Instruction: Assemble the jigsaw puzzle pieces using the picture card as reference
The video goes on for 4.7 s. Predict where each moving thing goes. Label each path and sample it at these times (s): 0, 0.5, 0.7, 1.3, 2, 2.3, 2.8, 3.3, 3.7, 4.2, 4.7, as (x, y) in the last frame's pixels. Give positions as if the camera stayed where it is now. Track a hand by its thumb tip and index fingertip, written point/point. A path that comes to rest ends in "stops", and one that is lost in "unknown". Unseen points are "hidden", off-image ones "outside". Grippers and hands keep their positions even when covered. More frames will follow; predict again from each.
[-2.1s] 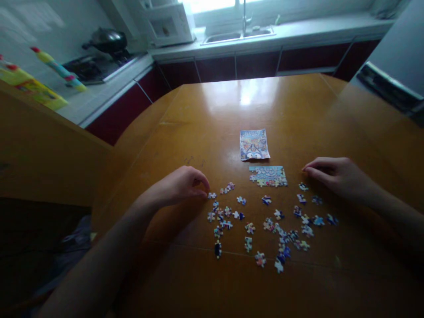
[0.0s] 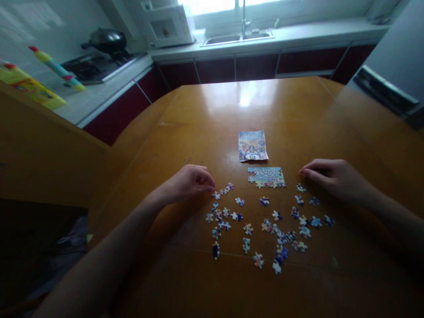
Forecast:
left hand: (215, 190)/(213, 191) (222, 191)/(219, 192) (221, 190)/(219, 191) (222, 191)/(222, 192) (221, 189)/(221, 191) (222, 190)/(221, 191) (222, 190)/(221, 190) (221, 186)/(221, 188) (220, 183)/(218, 185) (216, 186)/(217, 188) (211, 206)/(217, 210)

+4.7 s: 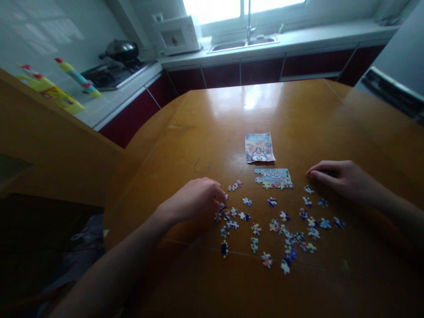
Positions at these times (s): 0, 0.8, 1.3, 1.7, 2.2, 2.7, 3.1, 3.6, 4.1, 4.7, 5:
white and blue puzzle piece: (247, 201) (247, 201) (247, 201) (247, 201) (247, 201) (247, 201) (242, 199) (243, 202) (244, 201) (257, 181) (257, 182)
left hand: (219, 205)/(225, 209) (229, 212)/(227, 212) (228, 195)/(230, 200) (235, 217)/(234, 218) (238, 207)/(231, 208) (246, 205)/(247, 201) (242, 194)/(247, 193) (239, 205)/(238, 201) (240, 203)/(239, 202) (255, 185)/(256, 184) (255, 186)/(255, 186)

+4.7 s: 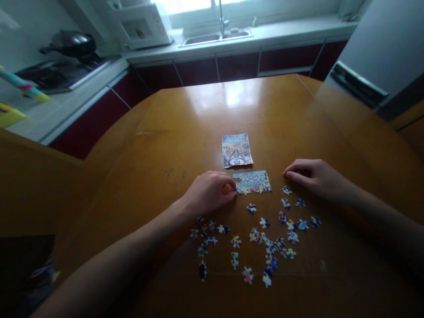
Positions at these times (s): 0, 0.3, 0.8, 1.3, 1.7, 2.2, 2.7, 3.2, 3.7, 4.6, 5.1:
white and blue puzzle piece: (235, 189) (235, 189) (236, 189) (227, 193) (219, 208) stops
left hand: (234, 193)/(235, 192) (234, 194)/(235, 194) (234, 193)/(236, 193) (220, 195)/(222, 195) (211, 206)/(212, 209) (216, 189)/(217, 193) (214, 202)/(218, 199) (224, 199)/(225, 198) (222, 208)/(223, 208) (221, 213)/(223, 211) (231, 239)/(235, 236)
right hand: (286, 175)/(284, 178) (286, 175)/(285, 178) (286, 175)/(285, 178) (287, 175)/(285, 178) (287, 175)/(285, 179) (288, 173)/(284, 177) (306, 154)/(297, 159) (297, 169)/(289, 172) (290, 191)/(289, 194) (304, 209)/(306, 214) (301, 201)/(309, 209)

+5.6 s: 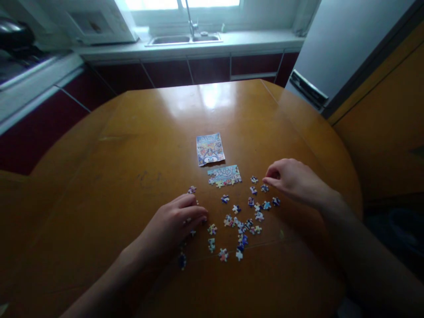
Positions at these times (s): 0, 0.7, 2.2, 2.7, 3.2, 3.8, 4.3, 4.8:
green patterned puzzle piece: (211, 245) (211, 245) (207, 217) (211, 184) stops
left hand: (204, 216)/(207, 216) (198, 204)/(200, 205) (205, 218)/(206, 216) (212, 187)/(211, 185) (213, 187)/(213, 184) (213, 188)/(218, 188) (207, 185)/(210, 184) (208, 184)/(211, 184)
right hand: (264, 181)/(267, 183) (259, 182)/(260, 184) (244, 176)/(246, 183) (229, 188)/(222, 185) (228, 191)/(221, 187) (228, 191)/(221, 187) (229, 191)/(222, 187) (225, 192)/(218, 187)

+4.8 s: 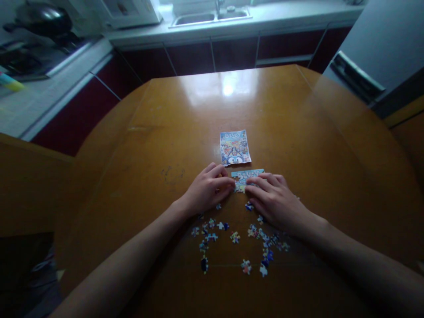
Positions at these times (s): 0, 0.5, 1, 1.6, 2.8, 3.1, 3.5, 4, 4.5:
left hand: (232, 187)/(235, 186) (226, 185)/(237, 186) (228, 187)/(239, 186) (222, 183)/(235, 185) (227, 186)/(240, 188) (227, 187)/(245, 186) (233, 192)/(249, 189) (224, 177)/(233, 177) (217, 171)/(228, 172)
right hand: (251, 198)/(243, 191) (247, 206)/(240, 189) (244, 205)/(238, 189) (297, 156)/(282, 158) (274, 178)/(265, 186) (281, 173)/(269, 180) (273, 181)/(263, 189) (277, 175)/(265, 177) (302, 158)/(288, 157)

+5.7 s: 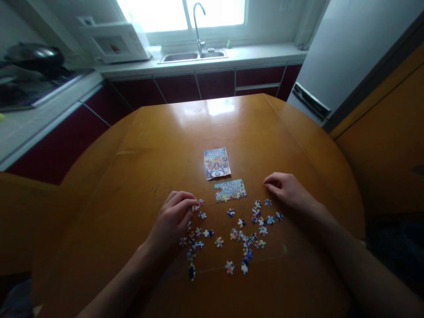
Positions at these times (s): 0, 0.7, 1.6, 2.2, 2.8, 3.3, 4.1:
dark blue patterned puzzle piece: (268, 202) (268, 202) (268, 202) (265, 195) (244, 197) stops
left hand: (193, 206)/(200, 206) (191, 202)/(196, 203) (193, 204)/(197, 204) (194, 205)/(199, 204) (194, 206)/(200, 206) (194, 206)/(200, 205) (224, 207)/(236, 199)
right hand: (266, 185)/(263, 186) (268, 183)/(264, 185) (273, 196)/(271, 197) (267, 197)/(262, 194) (247, 200)/(245, 199) (249, 202)/(246, 202) (250, 201)/(245, 203)

